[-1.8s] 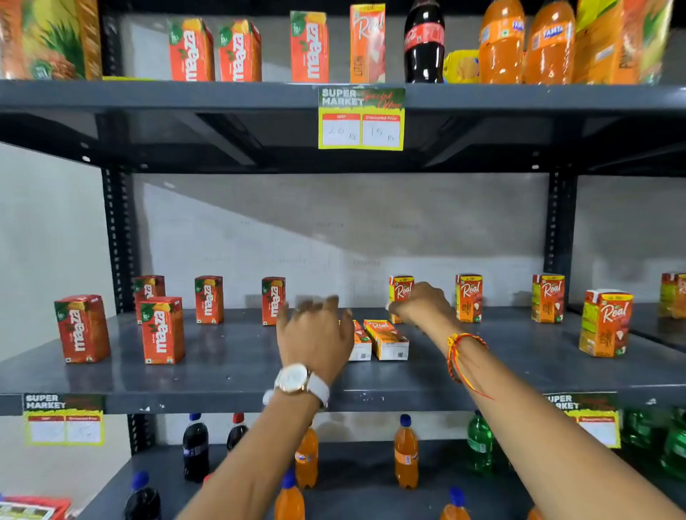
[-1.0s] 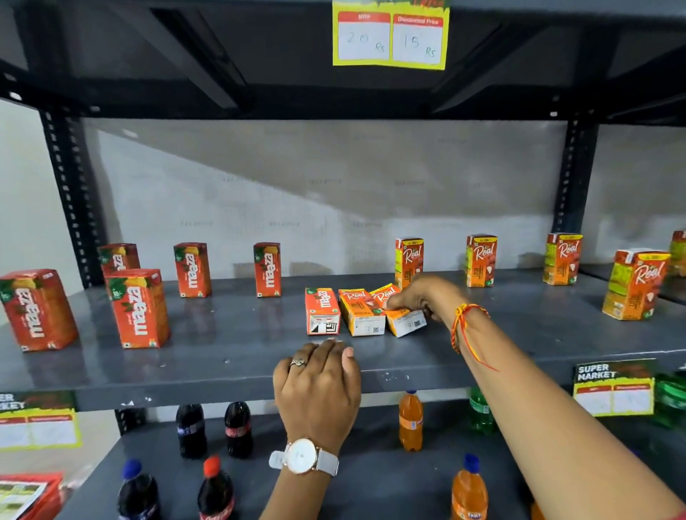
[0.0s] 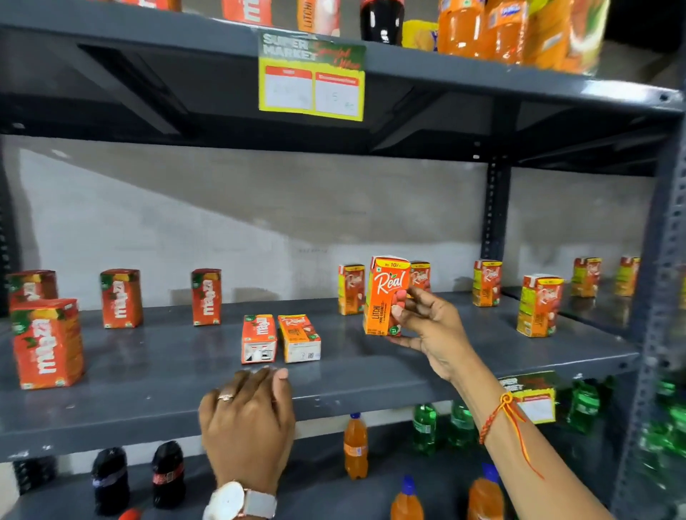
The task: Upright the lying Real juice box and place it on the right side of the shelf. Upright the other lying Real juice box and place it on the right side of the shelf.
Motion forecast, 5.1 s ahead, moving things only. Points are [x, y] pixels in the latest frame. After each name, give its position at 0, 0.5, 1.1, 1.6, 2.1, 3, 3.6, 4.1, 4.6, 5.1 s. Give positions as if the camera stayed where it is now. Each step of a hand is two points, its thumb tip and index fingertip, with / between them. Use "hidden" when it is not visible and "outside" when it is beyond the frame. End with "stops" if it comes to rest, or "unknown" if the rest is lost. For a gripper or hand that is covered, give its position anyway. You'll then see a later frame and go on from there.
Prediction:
Real litchi juice box: [387, 296] [470, 303] [466, 311] stops
Real litchi juice box: [299, 337] [299, 337] [299, 337] [299, 337] [299, 337] [305, 303] [369, 296] [397, 317] stops
left hand: [280, 377]/[276, 389] [427, 351]/[416, 374] [430, 360]/[414, 371] [437, 358]/[416, 367] [284, 377]/[275, 383] [269, 382]/[270, 381] [293, 384]/[293, 379] [389, 365]/[375, 372] [388, 365]/[375, 371] [356, 378]/[341, 376]
right hand: [393, 312]/[397, 286] [477, 315]/[475, 291] [474, 323]/[472, 299] [497, 308]/[496, 291] [315, 323]/[333, 335] [307, 314]/[313, 296] [371, 309]/[372, 288] [403, 332]/[401, 310] [399, 333]/[398, 312] [406, 324]/[419, 299]

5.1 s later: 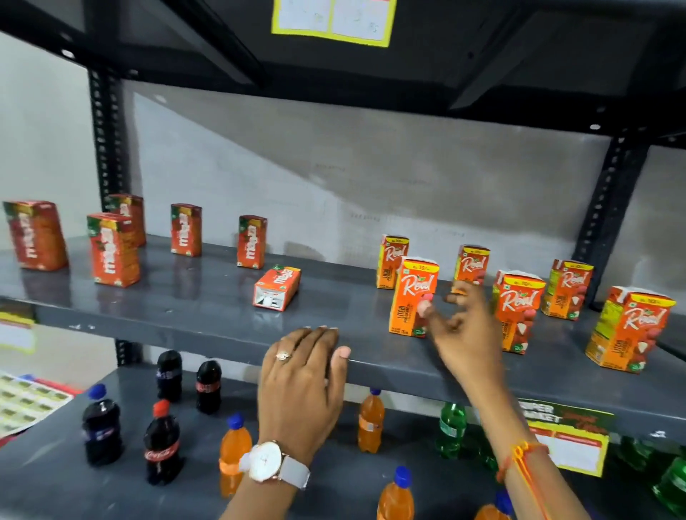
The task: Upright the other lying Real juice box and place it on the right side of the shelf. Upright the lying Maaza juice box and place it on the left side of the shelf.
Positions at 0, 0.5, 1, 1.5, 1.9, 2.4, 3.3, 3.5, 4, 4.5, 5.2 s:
red Maaza juice box: [277, 287] [275, 288] [273, 276] [257, 256] [252, 258] [194, 254] [205, 265] stops
red Maaza juice box: [114, 249] [114, 249] [114, 249] [114, 249] [114, 249] [114, 249] [114, 249] [114, 249] [114, 249] [110, 248] [67, 240]
left hand: [339, 343]/[334, 340] [200, 311]/[206, 321] [200, 315]/[209, 322] [197, 316]/[207, 318] [197, 316]/[208, 323] [158, 323]/[174, 317] [159, 323]/[176, 316] [160, 322]/[177, 316] [15, 249]/outside [54, 257]/[28, 249] [52, 238]/[15, 206]
right hand: [420, 306]/[447, 282] [257, 259]/[277, 287] [246, 270]/[279, 276] [249, 268]/[257, 259] [245, 272]/[256, 262] [190, 268]/[204, 256] [208, 279]/[222, 268] [211, 268]/[236, 257] [58, 269]/[99, 251] [89, 272]/[123, 261] [173, 242]/[205, 238]

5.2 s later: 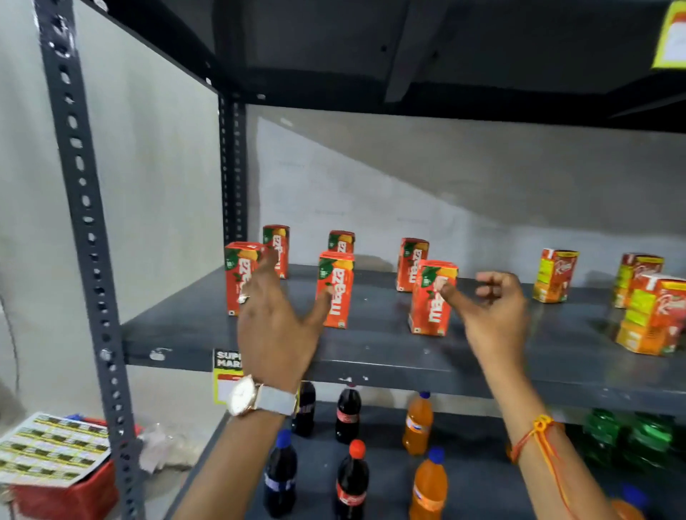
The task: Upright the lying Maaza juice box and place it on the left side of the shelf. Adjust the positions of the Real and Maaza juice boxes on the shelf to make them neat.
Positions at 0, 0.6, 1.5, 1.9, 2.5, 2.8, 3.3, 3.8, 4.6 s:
red Maaza juice box: [336, 288] [334, 286] [320, 286] [320, 286] [320, 286] [320, 286] hidden hidden hidden
left hand: [330, 287]/[269, 255] [352, 317]/[316, 308] [440, 305]/[383, 276] outside/[629, 306] outside/[645, 344] outside/[645, 344] outside/[606, 309] outside outside
right hand: [439, 280]/[471, 274] [430, 332]/[434, 315] [632, 330]/[631, 327] outside outside outside outside outside outside

